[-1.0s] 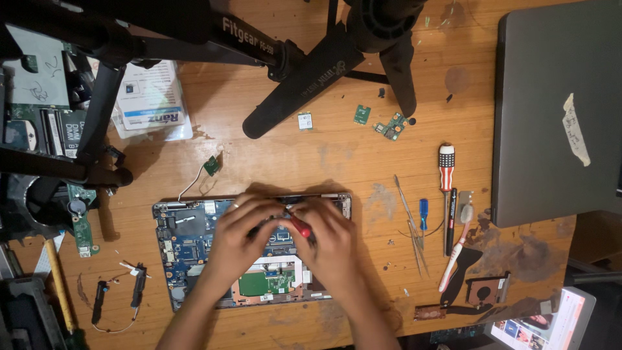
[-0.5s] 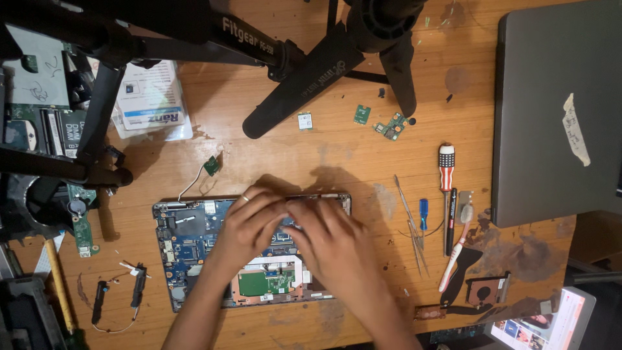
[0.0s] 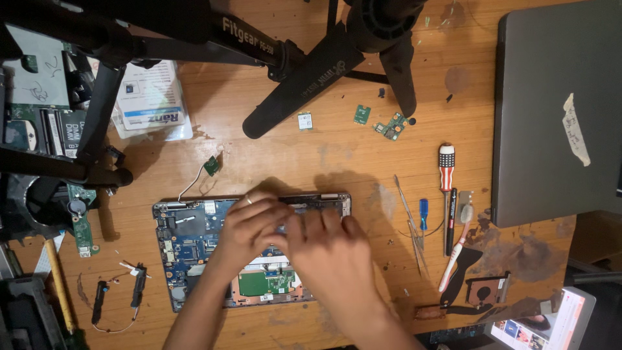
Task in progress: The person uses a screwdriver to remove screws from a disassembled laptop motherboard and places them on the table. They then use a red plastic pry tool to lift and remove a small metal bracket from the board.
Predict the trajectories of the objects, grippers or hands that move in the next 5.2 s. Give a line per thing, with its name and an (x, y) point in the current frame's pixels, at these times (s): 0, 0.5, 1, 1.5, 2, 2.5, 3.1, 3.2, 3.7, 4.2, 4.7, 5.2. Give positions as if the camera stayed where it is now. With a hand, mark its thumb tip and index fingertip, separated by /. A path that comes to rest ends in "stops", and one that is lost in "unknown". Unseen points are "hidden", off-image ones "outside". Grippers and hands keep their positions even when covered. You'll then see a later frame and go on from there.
red-handled screwdriver: hidden hidden hidden hidden hidden (324, 239) (368, 239) (361, 240) (372, 290) (351, 251) (344, 249) (344, 249)
left hand: (287, 219)/(288, 209) (286, 224)/(285, 210) (285, 223)/(285, 211) (282, 223)/(284, 209) (270, 209)/(275, 204) (130, 314)/(131, 307) (154, 256)/(146, 245) (158, 250)/(152, 242) (213, 324)/(183, 292) (236, 291)/(205, 254) stops
right hand: (289, 238)/(300, 227) (285, 250)/(284, 235) (286, 238)/(287, 234) (284, 235)/(283, 226) (294, 233)/(293, 229) (321, 245)/(330, 240) (374, 262)/(380, 251) (366, 262)/(369, 251) (362, 295)/(366, 286) (322, 276)/(346, 249) (323, 274)/(340, 249) (321, 275)/(339, 249)

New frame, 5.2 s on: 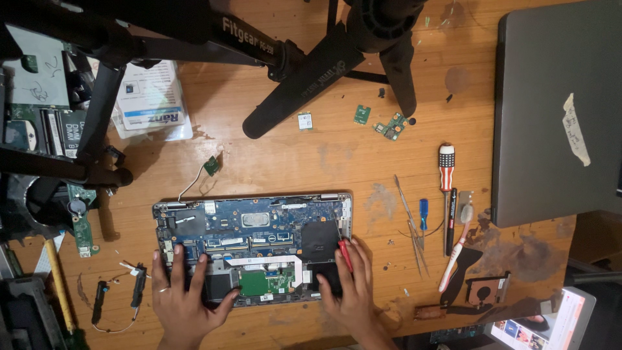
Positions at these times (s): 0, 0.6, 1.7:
red-handled screwdriver: (343, 250) (357, 255) (359, 269)
left hand: (235, 289)/(204, 255) (235, 290)/(204, 256) (197, 205)/(192, 198)
right hand: (321, 276)/(338, 250) (332, 286)/(356, 261) (342, 288)/(356, 273)

